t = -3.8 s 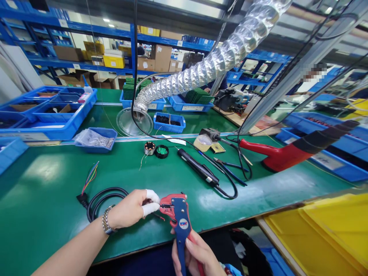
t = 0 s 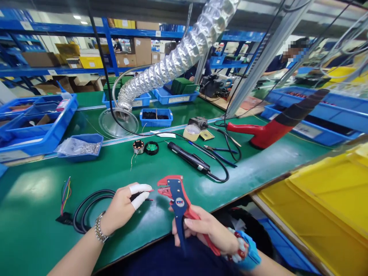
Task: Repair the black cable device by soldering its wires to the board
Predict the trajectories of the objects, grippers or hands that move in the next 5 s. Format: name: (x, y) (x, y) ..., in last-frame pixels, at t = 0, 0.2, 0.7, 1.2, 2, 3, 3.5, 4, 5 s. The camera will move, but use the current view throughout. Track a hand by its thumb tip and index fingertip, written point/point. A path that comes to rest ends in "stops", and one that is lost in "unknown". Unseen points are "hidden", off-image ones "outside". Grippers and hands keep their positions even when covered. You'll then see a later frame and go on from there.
red and blue wire stripper: (179, 203) (178, 204) (177, 208) (175, 211) (186, 196) (179, 207) (184, 186) (171, 177) (173, 178)
coiled black cable with colored wires: (92, 205) (96, 204) (99, 201) (104, 199) (100, 201) (101, 204) (101, 204) (105, 202) (107, 201)
left hand: (147, 193)/(153, 191) (149, 195)/(154, 193) (150, 196)/(155, 195) (150, 194)/(154, 192) (145, 187)/(148, 189) (148, 194)/(155, 190) (149, 198)/(157, 194) (150, 205)/(159, 203) (149, 204)/(160, 200)
right hand: (186, 220)/(176, 219) (184, 222)/(172, 217) (183, 226)/(174, 223) (177, 226)/(169, 219) (186, 213)/(180, 216) (183, 228)/(176, 229) (172, 205)/(175, 197) (163, 199)/(165, 190) (164, 202)/(167, 191)

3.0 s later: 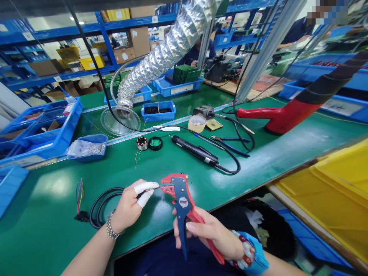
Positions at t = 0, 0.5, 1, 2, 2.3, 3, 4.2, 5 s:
red and blue wire stripper: (183, 203) (188, 182) (173, 173) (174, 174) (176, 175) (181, 197) (182, 209) (190, 187)
left hand: (151, 191)/(159, 186) (153, 195)/(161, 191) (154, 201)/(162, 200) (152, 201)/(162, 197) (151, 200)/(160, 196) (147, 194)/(154, 190) (148, 196)/(156, 190) (150, 184)/(152, 186)
right hand: (187, 225)/(180, 225) (175, 202)/(178, 193) (165, 196)/(168, 186) (165, 199)/(170, 188) (162, 199)/(168, 187) (182, 219)/(177, 212) (184, 233)/(175, 221) (191, 205)/(184, 201)

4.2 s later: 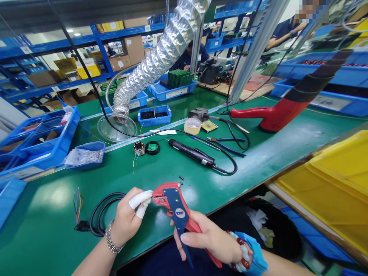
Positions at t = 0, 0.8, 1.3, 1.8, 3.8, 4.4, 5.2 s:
red and blue wire stripper: (179, 214) (188, 191) (191, 183) (267, 147) stops
coiled black cable with colored wires: (105, 209) (106, 210) (109, 207) (124, 213) (124, 213) (121, 217) (114, 203)
gray soldering iron: hidden hidden hidden hidden (282, 110) (217, 116) (228, 120)
left hand: (145, 202)/(153, 196) (147, 190)/(149, 192) (149, 193)/(148, 180) (136, 191)/(131, 174) unknown
right hand: (182, 239)/(173, 227) (188, 210)/(181, 205) (200, 194)/(190, 196) (264, 154)/(268, 147) (336, 253)/(323, 271) (209, 106)/(205, 108) (217, 129)/(215, 122)

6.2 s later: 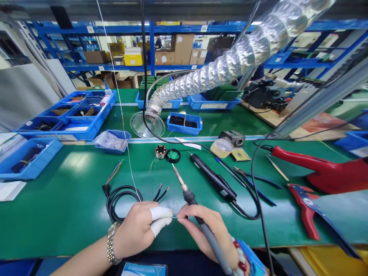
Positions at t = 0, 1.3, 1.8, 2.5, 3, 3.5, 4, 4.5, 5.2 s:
gray soldering iron: (197, 212) (180, 195) (185, 191) (207, 195) (202, 191) (201, 192) (202, 192) (205, 193) (206, 199)
thin silver solder wire: (132, 175) (126, 152) (127, 155) (133, 165) (132, 166) (131, 165) (132, 164) (130, 164) (134, 165)
left hand: (167, 219)/(172, 221) (163, 199)/(165, 200) (165, 203)/(167, 202) (154, 192)/(158, 189) (155, 191)/(158, 188) (154, 190)/(158, 186) (155, 189)/(158, 185) (154, 189)/(155, 187) (159, 191)/(160, 191)
right hand: (184, 221)/(183, 218) (172, 201)/(171, 196) (173, 190)/(175, 181) (202, 195)/(197, 190) (199, 195)/(195, 191) (197, 195)/(192, 191) (197, 195)/(191, 191) (199, 195)/(193, 191) (201, 202)/(194, 196)

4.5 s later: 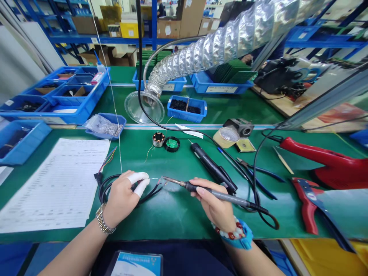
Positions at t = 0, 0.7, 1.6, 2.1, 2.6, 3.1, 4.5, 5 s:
gray soldering iron: (206, 191) (207, 198) (206, 197) (211, 196) (213, 192) (211, 189) stops
thin silver solder wire: (120, 153) (124, 155) (125, 154) (120, 153) (121, 153) (124, 146) stops
left hand: (147, 181)/(149, 178) (152, 183)/(154, 183) (154, 182)/(156, 182) (146, 180)/(151, 177) (146, 181)/(149, 180) (152, 174)/(153, 176) stops
right hand: (197, 188)/(190, 183) (198, 196)/(192, 190) (198, 196)/(191, 192) (206, 196)/(199, 189) (205, 189)/(202, 184) (202, 188)/(198, 182) stops

